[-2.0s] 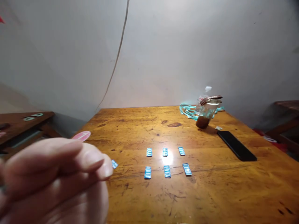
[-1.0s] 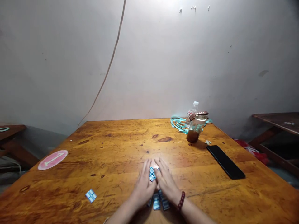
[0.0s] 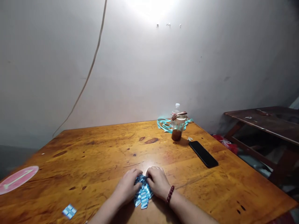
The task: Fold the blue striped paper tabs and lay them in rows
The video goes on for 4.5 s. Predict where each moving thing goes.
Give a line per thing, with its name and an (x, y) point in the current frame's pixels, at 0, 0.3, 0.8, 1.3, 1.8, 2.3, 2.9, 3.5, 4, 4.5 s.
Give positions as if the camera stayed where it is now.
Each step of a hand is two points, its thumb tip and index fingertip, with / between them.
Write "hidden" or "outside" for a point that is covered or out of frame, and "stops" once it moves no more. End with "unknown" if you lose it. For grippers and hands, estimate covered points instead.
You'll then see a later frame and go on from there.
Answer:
pile of blue striped paper tabs: (143, 190) (145, 185) (144, 189) (146, 186) (147, 181) (143, 181) (142, 185) (144, 185) stops
left hand: (140, 184)/(145, 176) (135, 173)/(140, 168) (141, 183)/(143, 178) (139, 176)/(140, 179) (137, 181)/(137, 180) (130, 168)/(133, 168) (128, 172)/(129, 174) (132, 178)/(132, 181) (136, 179)/(133, 181) (133, 179)/(134, 177)
right hand: (150, 179)/(148, 179) (153, 169)/(151, 167) (150, 180)/(148, 181) (158, 169)/(153, 169) (156, 176)/(155, 176) (155, 167)/(155, 167) (155, 168)/(155, 174) (156, 170)/(154, 172) (156, 170)/(154, 172) (160, 169)/(159, 171)

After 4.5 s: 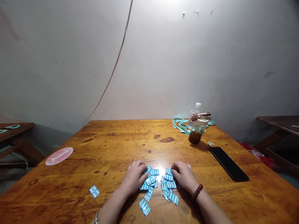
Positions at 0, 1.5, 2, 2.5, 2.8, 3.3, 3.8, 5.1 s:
pile of blue striped paper tabs: (159, 182) (158, 184) (158, 183) (161, 182) (158, 192) (156, 196) (157, 197) (155, 201)
left hand: (147, 174)/(148, 172) (146, 170)/(150, 169) (152, 175)/(155, 176) (145, 171)/(148, 169) (152, 176)/(154, 175) (151, 176)/(152, 178) (153, 183)/(152, 181) (148, 168)/(150, 173)
right hand: (175, 169)/(173, 172) (171, 167)/(170, 171) (169, 185)/(169, 185) (176, 167)/(174, 168) (169, 177)/(168, 178) (165, 177)/(164, 180) (165, 175)/(168, 181) (165, 184)/(163, 184)

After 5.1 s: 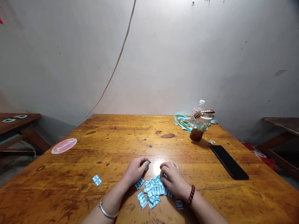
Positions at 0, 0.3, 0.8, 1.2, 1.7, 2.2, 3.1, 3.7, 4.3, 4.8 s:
blue striped paper tab: (147, 166) (147, 163) (149, 164) (150, 166) (154, 168) (159, 171) (153, 164) (145, 157) (148, 161) (150, 162)
blue striped paper tab: hidden hidden hidden hidden hidden hidden hidden (154, 182) (157, 173) (154, 175)
left hand: (148, 162)/(149, 166) (146, 160)/(149, 163) (148, 162)/(151, 162) (151, 163)/(154, 165) (154, 165)/(155, 168) (160, 172)/(158, 176) (153, 162)/(153, 165) (145, 156)/(144, 157) (149, 159)/(148, 161) (151, 161)/(150, 163)
right hand: (164, 177)/(162, 178) (169, 168)/(165, 167) (166, 174)/(165, 176) (167, 170)/(161, 171) (164, 169)/(161, 164) (162, 177)/(157, 163) (162, 167)/(161, 170) (162, 178)/(160, 178) (164, 172)/(160, 173) (160, 174)/(164, 177)

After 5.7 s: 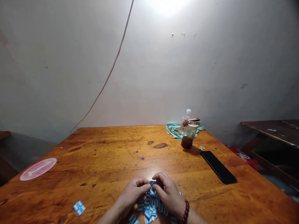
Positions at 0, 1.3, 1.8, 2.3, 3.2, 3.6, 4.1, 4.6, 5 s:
blue striped paper tab: (153, 185) (151, 186) (153, 188) (142, 175) stops
blue striped paper tab: hidden hidden hidden (166, 193) (161, 180) (160, 178) (160, 177) hidden hidden
left hand: (153, 185)/(152, 188) (151, 184)/(148, 192) (152, 186)/(152, 190) (142, 172)/(141, 176) stops
right hand: (156, 185)/(154, 182) (154, 183)/(157, 189) (153, 183)/(156, 188) (165, 180)/(164, 178) (167, 183)/(167, 184) (166, 176)/(163, 176) (173, 173)/(170, 169) (157, 196)/(155, 193) (161, 179)/(160, 181)

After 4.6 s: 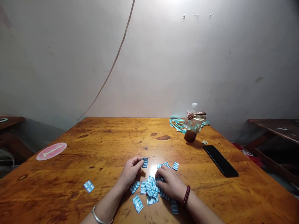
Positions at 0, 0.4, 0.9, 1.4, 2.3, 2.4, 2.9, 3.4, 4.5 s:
blue striped paper tab: (145, 162) (145, 163) (146, 163) (153, 170) (154, 172) (154, 172) (153, 170) (154, 170) (154, 167)
left hand: (145, 160)/(144, 164) (145, 161)/(144, 164) (145, 161)/(144, 165) (153, 169)/(151, 173) (154, 171)/(153, 175) (155, 170)/(154, 177) (154, 168)/(151, 172) (153, 168)/(152, 169) (154, 169)/(154, 172)
right hand: (159, 182)/(157, 179) (164, 167)/(162, 169) (154, 182)/(153, 180) (157, 172)/(159, 176) (157, 176)/(156, 174) (157, 175)/(157, 175) (158, 170)/(159, 173) stops

